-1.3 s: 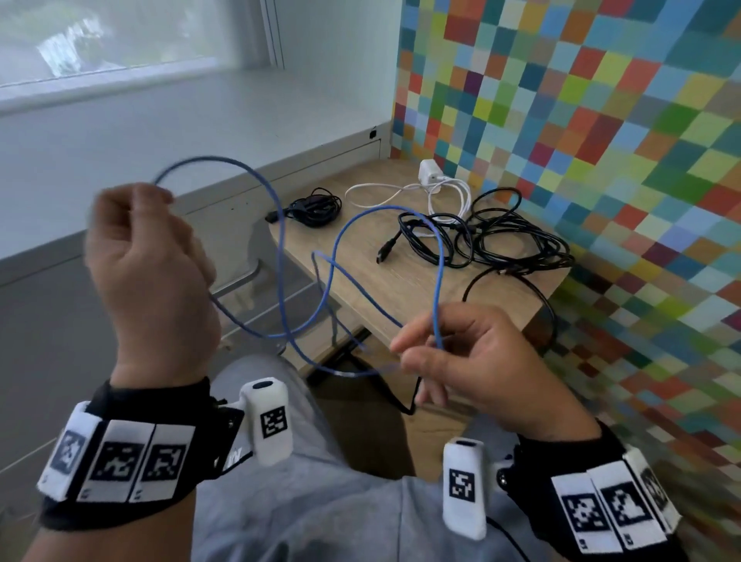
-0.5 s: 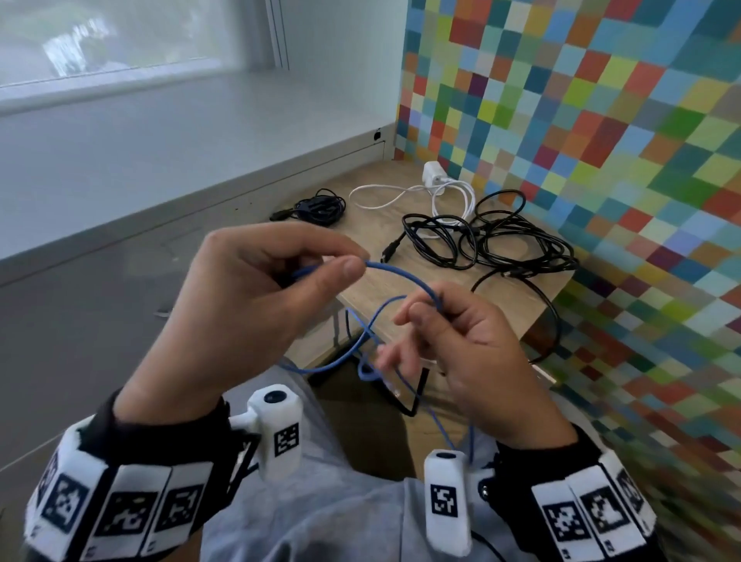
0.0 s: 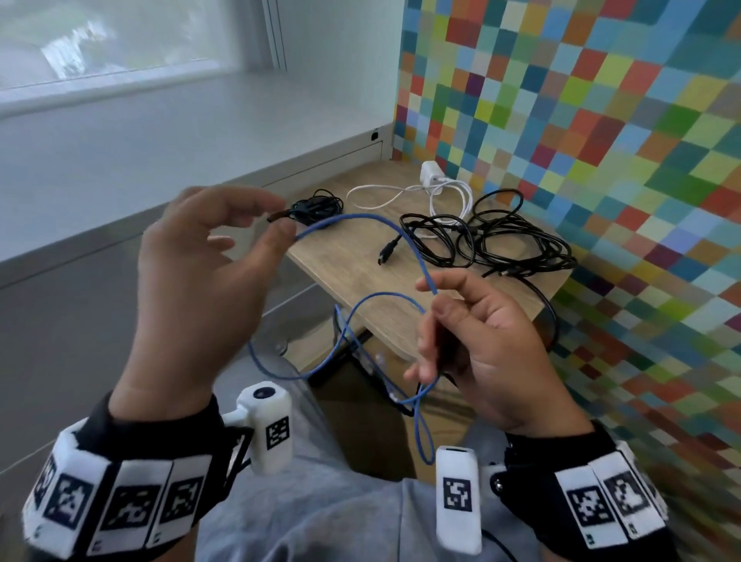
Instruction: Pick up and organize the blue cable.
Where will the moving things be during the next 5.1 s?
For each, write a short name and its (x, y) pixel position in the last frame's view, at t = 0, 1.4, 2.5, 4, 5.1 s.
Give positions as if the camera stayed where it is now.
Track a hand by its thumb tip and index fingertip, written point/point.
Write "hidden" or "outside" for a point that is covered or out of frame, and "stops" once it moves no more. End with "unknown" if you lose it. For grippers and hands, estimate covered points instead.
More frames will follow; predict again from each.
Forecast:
blue ethernet cable: (353, 313) (416, 278) (350, 292) (373, 279) (364, 262)
left hand: (291, 221)/(289, 212) (440, 363)/(429, 361) (217, 184)/(253, 210) (275, 218)/(328, 198) (289, 231)/(305, 244)
right hand: (432, 299)/(416, 290) (448, 290)/(407, 249) (349, 412)/(333, 386) (402, 315)/(390, 326) (452, 287)/(441, 280)

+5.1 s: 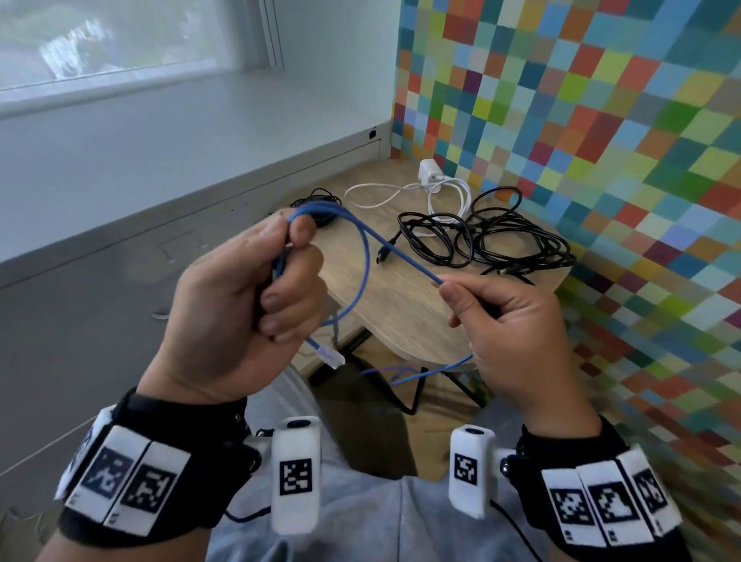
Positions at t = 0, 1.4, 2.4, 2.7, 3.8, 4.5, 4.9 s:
blue ethernet cable: (361, 261) (368, 280) (396, 301) (398, 300) (326, 239) (391, 328) (390, 306)
left hand: (285, 231)/(301, 244) (310, 249)/(322, 267) (370, 276)/(376, 326) (369, 283)/(391, 332) (275, 219)/(290, 249) (392, 313)/(377, 362) (325, 265)/(315, 305)
right hand: (449, 286)/(439, 279) (426, 299)/(414, 295) (421, 303)/(420, 313) (428, 303)/(426, 321) (428, 325)/(419, 321) (399, 350)/(403, 343) (462, 284)/(454, 271)

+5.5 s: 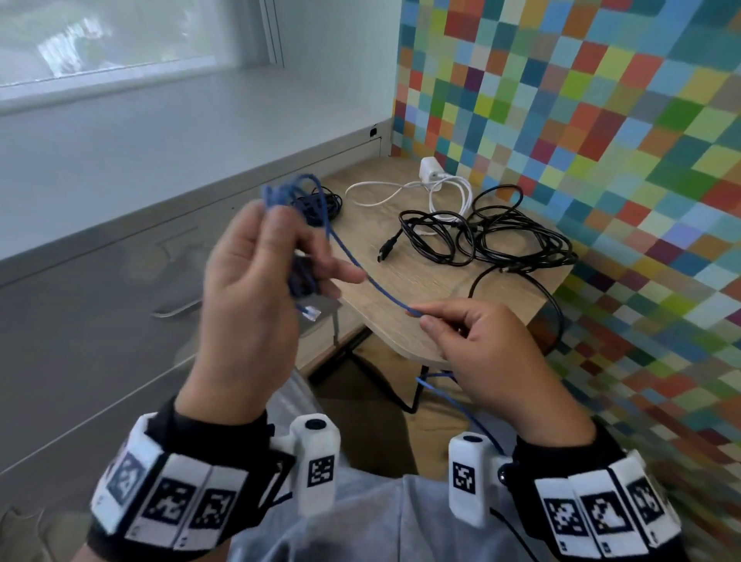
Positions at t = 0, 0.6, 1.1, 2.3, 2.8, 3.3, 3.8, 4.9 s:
blue ethernet cable: (313, 226) (378, 262) (392, 357) (402, 308) (393, 297) (351, 272) (380, 279) (356, 266)
left hand: (283, 213)/(307, 238) (397, 294)/(371, 318) (399, 313)/(383, 373) (364, 258)/(369, 304) (358, 249)/(367, 298) (288, 223)/(307, 266) (314, 233)/(335, 279) (285, 226)/(313, 267)
right hand: (425, 318)/(408, 312) (388, 340)/(370, 337) (420, 341)/(419, 327) (394, 320)/(401, 287) (412, 305)/(417, 275) (447, 300)/(442, 291) (410, 320)/(387, 281) (392, 324)/(391, 318)

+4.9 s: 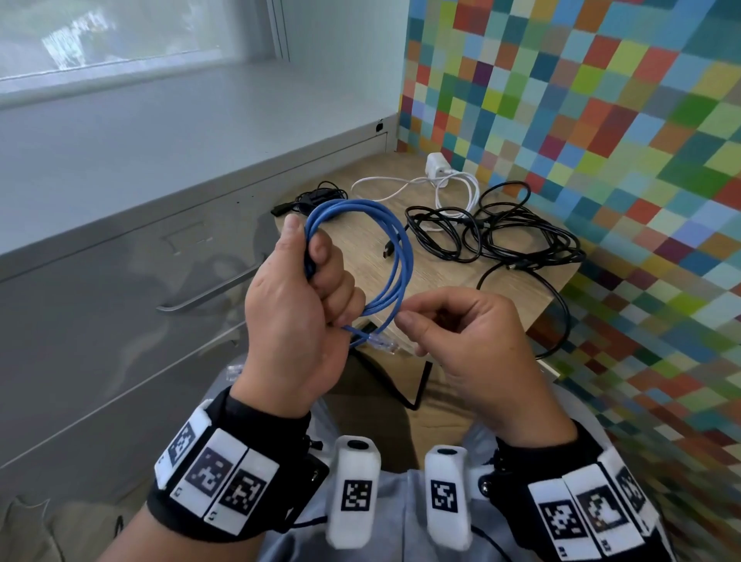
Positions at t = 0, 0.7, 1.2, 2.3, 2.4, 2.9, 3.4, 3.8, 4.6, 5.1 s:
blue ethernet cable: (364, 261) (385, 265) (392, 277) (403, 223) (412, 227) (422, 243) (425, 252) (433, 263) (429, 268) (405, 267)
left hand: (293, 219)/(321, 261) (314, 233)/(342, 272) (309, 233)/(338, 278) (364, 245)/(398, 259) (384, 260)/(409, 267) (404, 280)/(432, 286) (397, 275)/(430, 289) (408, 279)/(434, 290) (399, 286)/(421, 300) (374, 278)/(391, 286)
right hand: (399, 319)/(398, 314) (404, 299)/(392, 288) (366, 332)/(397, 331) (428, 285)/(427, 272) (436, 282)/(429, 272) (451, 283)/(439, 268) (438, 281)/(442, 272) (449, 289)/(457, 280) (446, 287)/(443, 275) (439, 289)/(438, 252)

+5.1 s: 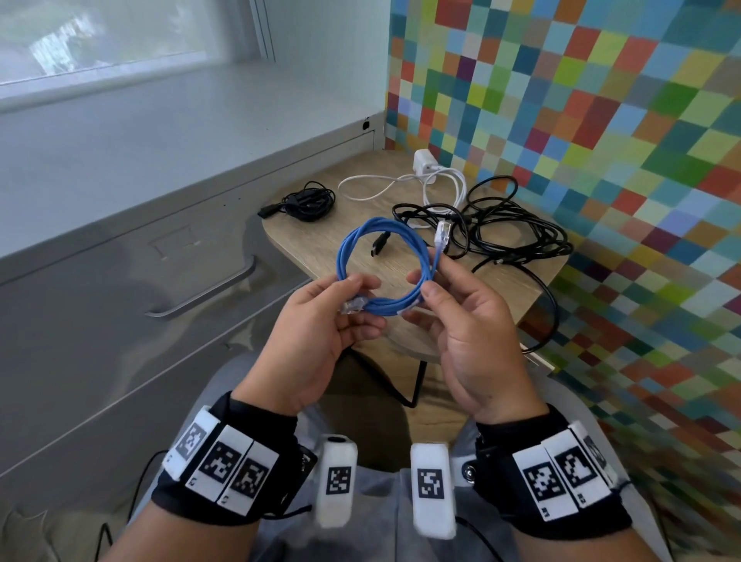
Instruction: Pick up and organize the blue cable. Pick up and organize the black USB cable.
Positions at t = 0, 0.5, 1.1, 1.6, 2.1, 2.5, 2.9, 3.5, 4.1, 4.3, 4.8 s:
blue ethernet cable: (387, 265) (319, 248) (332, 231) stops
short black USB cable: (427, 226) (427, 226) (427, 226) (427, 226) (393, 224) (371, 278) (378, 301) (392, 312) (400, 321) (396, 328) (364, 300)
left hand: (358, 278)/(377, 284) (300, 258)/(303, 258) (288, 250)/(301, 236) (418, 268)/(449, 236) (383, 228)/(389, 213) (344, 277)/(336, 253) (383, 295)/(374, 268) (376, 277)/(370, 303) (370, 285)/(374, 273) (373, 286)/(376, 299) (324, 243)/(331, 261)
right hand: (425, 286)/(423, 249) (413, 290)/(420, 251) (417, 291)/(420, 256) (427, 286)/(425, 275) (431, 287)/(444, 262) (419, 290)/(416, 277) (416, 294)/(413, 287) (420, 289)/(424, 292) (475, 275)/(467, 279) (479, 274)/(471, 273) (438, 292)/(427, 278)

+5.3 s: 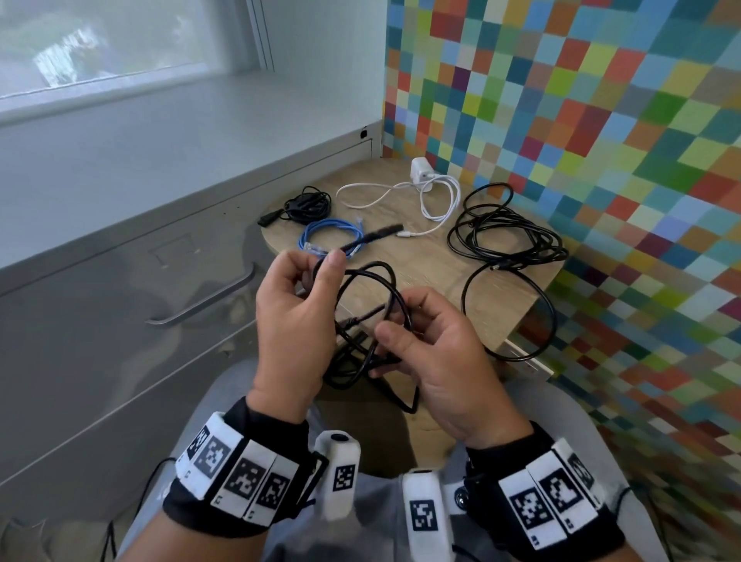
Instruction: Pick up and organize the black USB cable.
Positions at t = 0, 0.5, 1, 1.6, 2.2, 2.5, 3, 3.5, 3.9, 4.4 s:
short black USB cable: (365, 319) (393, 300) (412, 312) (378, 326) (401, 294) (377, 310) (320, 283) (376, 314) (414, 303) (418, 265)
left hand: (332, 250)/(328, 276) (320, 275)/(332, 288) (372, 317)/(391, 329) (318, 270)/(313, 295) (249, 228)/(251, 264) (243, 221)/(268, 238) (92, 186)/(112, 197) (292, 256)/(330, 232) (325, 271)/(337, 255) (248, 229)/(306, 204)
right hand: (377, 326)/(384, 313) (417, 308)/(428, 297) (423, 306)/(429, 293) (422, 305)/(419, 296) (480, 280)/(478, 272) (440, 314)/(399, 310) (438, 314)/(395, 339) (422, 300)/(452, 243) (497, 264)/(465, 268) (445, 291)/(425, 270)

